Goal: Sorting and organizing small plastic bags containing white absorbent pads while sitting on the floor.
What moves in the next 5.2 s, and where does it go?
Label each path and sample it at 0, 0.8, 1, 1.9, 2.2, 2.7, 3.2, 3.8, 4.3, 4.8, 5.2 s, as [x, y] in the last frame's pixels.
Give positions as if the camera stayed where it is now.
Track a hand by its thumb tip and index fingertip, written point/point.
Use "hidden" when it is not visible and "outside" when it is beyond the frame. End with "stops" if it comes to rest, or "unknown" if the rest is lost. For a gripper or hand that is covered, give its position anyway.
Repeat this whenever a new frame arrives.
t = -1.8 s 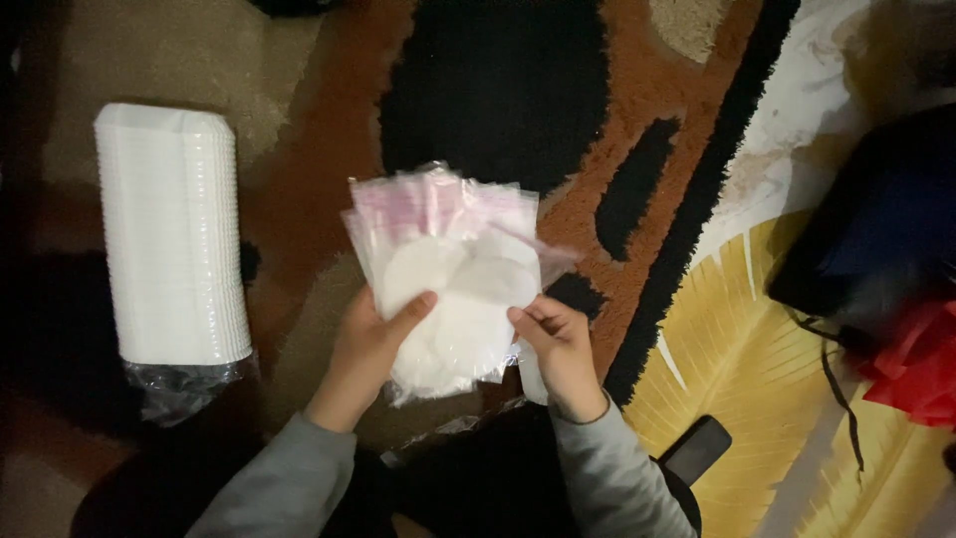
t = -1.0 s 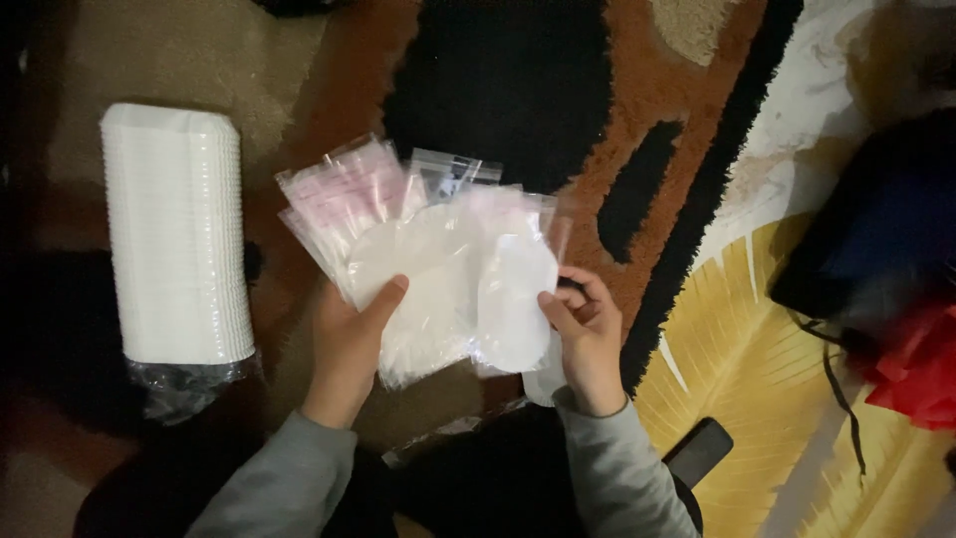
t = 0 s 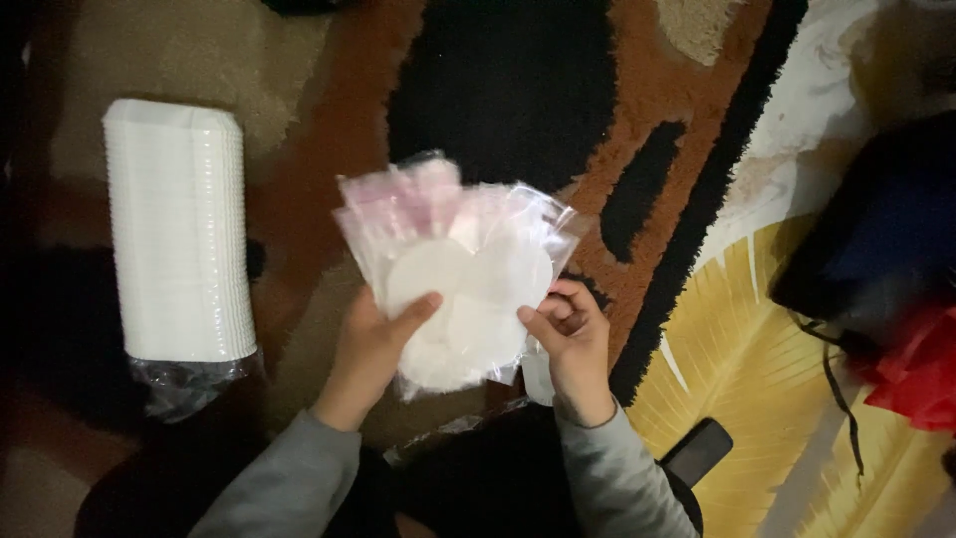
bundle of pink-striped plastic bags with white pads: [421, 279] [447, 292] [433, 284] [422, 277] [397, 263] [366, 245] [425, 277] [417, 285] [409, 293] [389, 230] [390, 227]
clear plastic bag with white pad: hidden [454, 307] [488, 293] [501, 290] [513, 275] [504, 279] hidden hidden hidden hidden hidden
clear plastic bag with white pad: hidden hidden hidden hidden hidden hidden [483, 291] [495, 283] [499, 285] [507, 282] [509, 278]
left hand: [449, 294]/[418, 284] [472, 316]/[447, 297] [462, 301]/[437, 289] [448, 292]/[420, 288] [425, 277]/[399, 274] [388, 262]/[359, 253] [457, 293]/[427, 286] [452, 290]/[422, 292] [447, 304]/[413, 299] [417, 247]/[380, 233] [410, 237]/[381, 220]
right hand: [520, 310]/[541, 289] [478, 338]/[500, 333] [500, 320]/[507, 327] [518, 311]/[538, 293] [524, 306]/[544, 288] [528, 299]/[558, 259] [518, 317]/[527, 309] [504, 316]/[519, 301] [521, 305]/[517, 311] [516, 304]/[524, 288] [527, 301]/[546, 269]

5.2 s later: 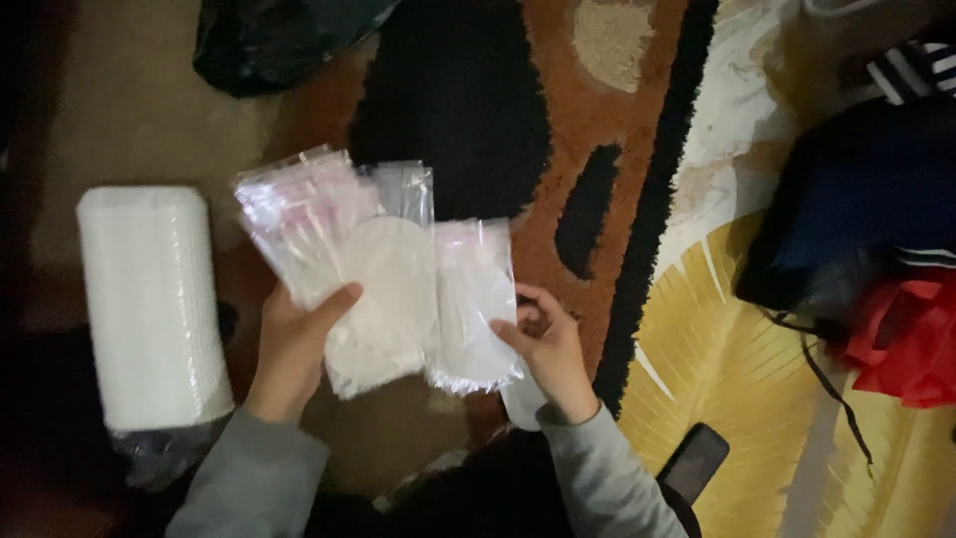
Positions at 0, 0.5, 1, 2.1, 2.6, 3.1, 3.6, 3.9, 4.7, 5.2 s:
bundle of pink-striped plastic bags with white pads: [348, 272] [353, 287] [386, 309] [327, 270] [380, 299] [385, 302] [323, 276] [326, 278] [413, 323] [376, 305]
clear plastic bag with white pad: hidden hidden hidden [372, 282] [428, 315] [468, 318] [464, 306] [470, 311] hidden hidden
clear self-seal plastic bag: hidden hidden hidden hidden hidden hidden hidden hidden [426, 346] [478, 327]
left hand: [366, 279]/[341, 266] [372, 293]/[350, 288] [399, 323]/[387, 299] [347, 277]/[323, 268] [408, 317]/[386, 306] [411, 323]/[385, 320] [360, 287]/[335, 281] [362, 289]/[335, 280] [435, 339]/[417, 323] [409, 316]/[390, 310]
right hand: [495, 326]/[510, 293] [496, 320]/[501, 301] [465, 347]/[459, 342] [490, 333]/[517, 293] [471, 345]/[480, 335] [483, 342]/[480, 343] [498, 329]/[504, 299] [507, 329]/[517, 297] [459, 374]/[476, 362] [487, 339]/[483, 336]

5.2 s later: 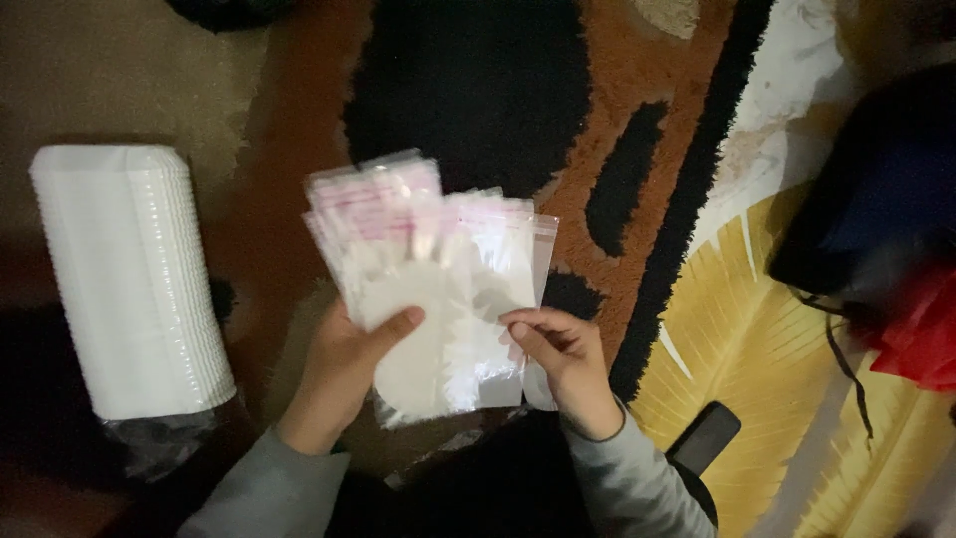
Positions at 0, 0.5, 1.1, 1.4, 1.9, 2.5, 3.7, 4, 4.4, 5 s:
bundle of pink-striped plastic bags with white pads: [388, 287] [309, 242] [319, 247] [318, 259] stops
clear self-seal plastic bag: [500, 311] [520, 280] [558, 305] [528, 402] [462, 481] outside outside outside outside outside
white oval pad: [538, 386] [538, 386] [538, 386] [538, 386] [546, 361] [569, 338] outside outside outside outside
left hand: [428, 303]/[405, 293] [347, 248]/[312, 237] [324, 254]/[229, 222] [479, 423]/[495, 359] [462, 474]/[454, 445] outside outside outside outside outside
right hand: [511, 324]/[506, 320] [537, 303]/[537, 291] [579, 310]/[601, 263] [539, 425]/[555, 352] [586, 361]/[592, 334] [604, 352]/[601, 336] outside outside outside outside

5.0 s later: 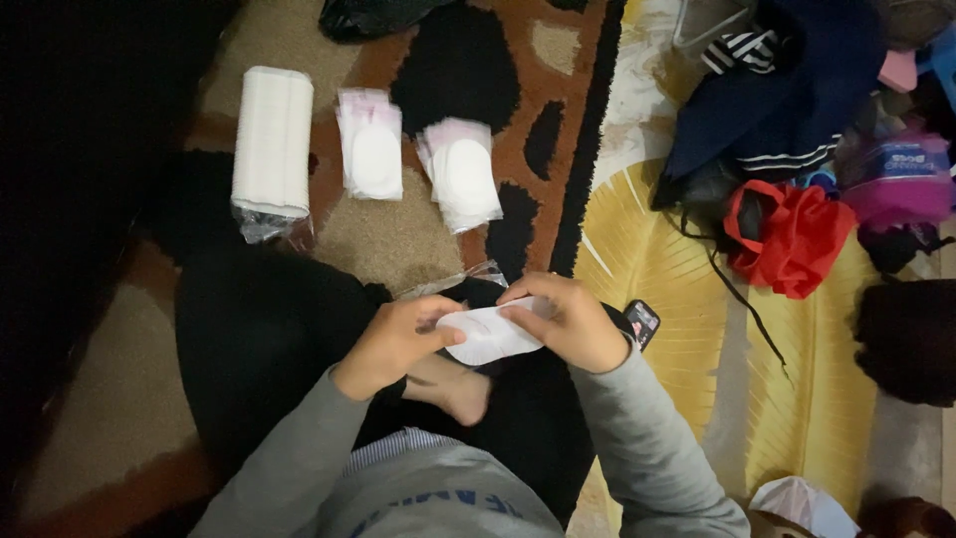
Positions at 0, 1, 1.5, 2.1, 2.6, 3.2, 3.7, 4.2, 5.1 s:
clear self-seal plastic bag: [475, 338] [448, 355] [446, 350] [454, 306] [445, 267] [435, 271] [435, 274] [433, 274] [448, 246]
white oval pad: [490, 333] [451, 350] [448, 347] [450, 307] [454, 267] [440, 273] [440, 276] [435, 276] [446, 250]
left hand: [471, 334]/[465, 308] [464, 328]/[463, 303] [453, 326]/[457, 297] [450, 310]/[427, 260] [443, 297]/[425, 249] [438, 289]/[419, 255] [440, 296]/[422, 261] [442, 295]/[431, 267] [400, 236]/[392, 224]
right hand: [506, 310]/[501, 305] [483, 321]/[483, 313] [481, 327]/[480, 321] [494, 301]/[506, 293] [489, 289]/[503, 297] [488, 288]/[491, 292] [481, 297]/[487, 296] [479, 296]/[485, 301] [485, 268]/[491, 266]

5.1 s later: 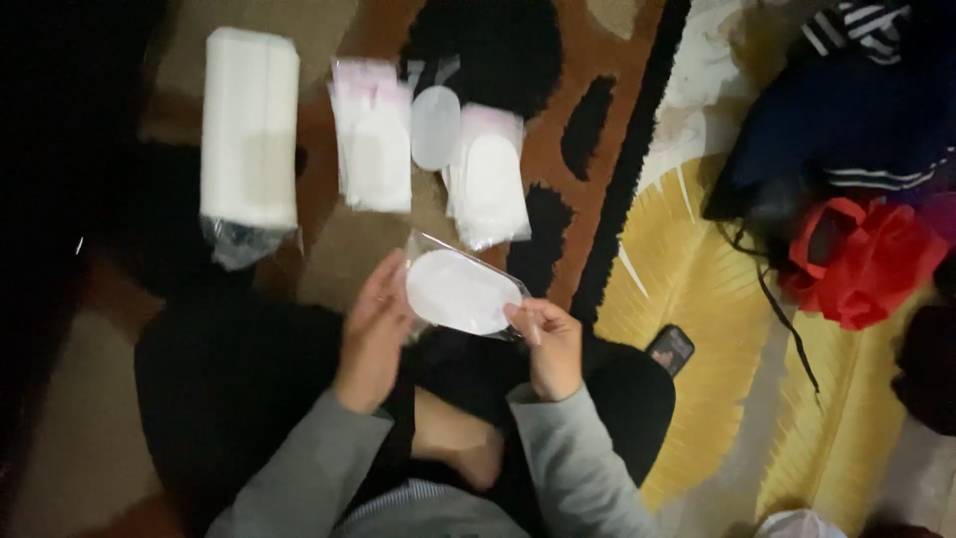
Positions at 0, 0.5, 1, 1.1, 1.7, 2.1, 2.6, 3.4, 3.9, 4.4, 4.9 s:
clear self-seal plastic bag: [466, 290] [473, 206] [473, 200] [483, 197] [503, 171] [530, 173] [522, 184] [495, 184] [496, 176] stops
white oval pad: [463, 291] [467, 207] [463, 201] [472, 198] [496, 178] [522, 184] [520, 193] [494, 193] [496, 184] stops
left hand: [407, 288]/[399, 257] [464, 200]/[453, 168] [449, 189]/[436, 171] [429, 178]/[429, 182] [451, 196]/[450, 197] [451, 199]/[445, 195] [438, 205]/[433, 179] [488, 264]/[496, 243] [462, 223]/[461, 214] [377, 159]/[326, 154] [390, 150]/[355, 154]
right hand: [507, 306]/[515, 304] [508, 220]/[515, 212] [528, 212]/[525, 212] [534, 208]/[535, 207] [507, 217]/[516, 197] [516, 216]/[518, 205] [532, 216]/[538, 207] [530, 203]/[527, 192] [525, 200]/[526, 180] [543, 192]/[543, 180] [541, 194]/[540, 182]

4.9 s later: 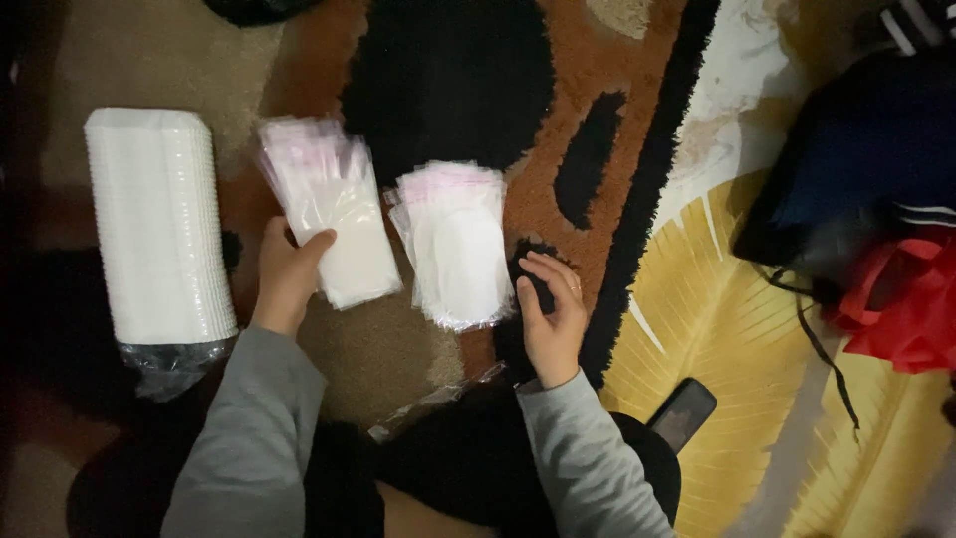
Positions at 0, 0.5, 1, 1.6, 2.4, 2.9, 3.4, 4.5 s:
bundle of pink-striped plastic bags with white pads: [329, 214] [347, 207] [455, 274] [445, 274] [446, 276] [447, 278] [385, 228] [432, 259]
clear plastic bag with white pad: hidden hidden hidden hidden hidden [453, 300] [522, 261] hidden
left hand: [336, 226]/[300, 224] [339, 236]/[331, 197] [466, 293]/[442, 245] [450, 309]/[463, 288] [463, 312]/[462, 310] [469, 303]/[466, 307] [413, 264]/[410, 253] [457, 288]/[451, 277]
right hand: [524, 278]/[521, 262] [529, 282]/[530, 262] [468, 324]/[542, 258] [460, 315]/[463, 312] [457, 313]/[463, 312] [476, 308]/[497, 307] [528, 281]/[525, 275] [471, 305]/[487, 288]

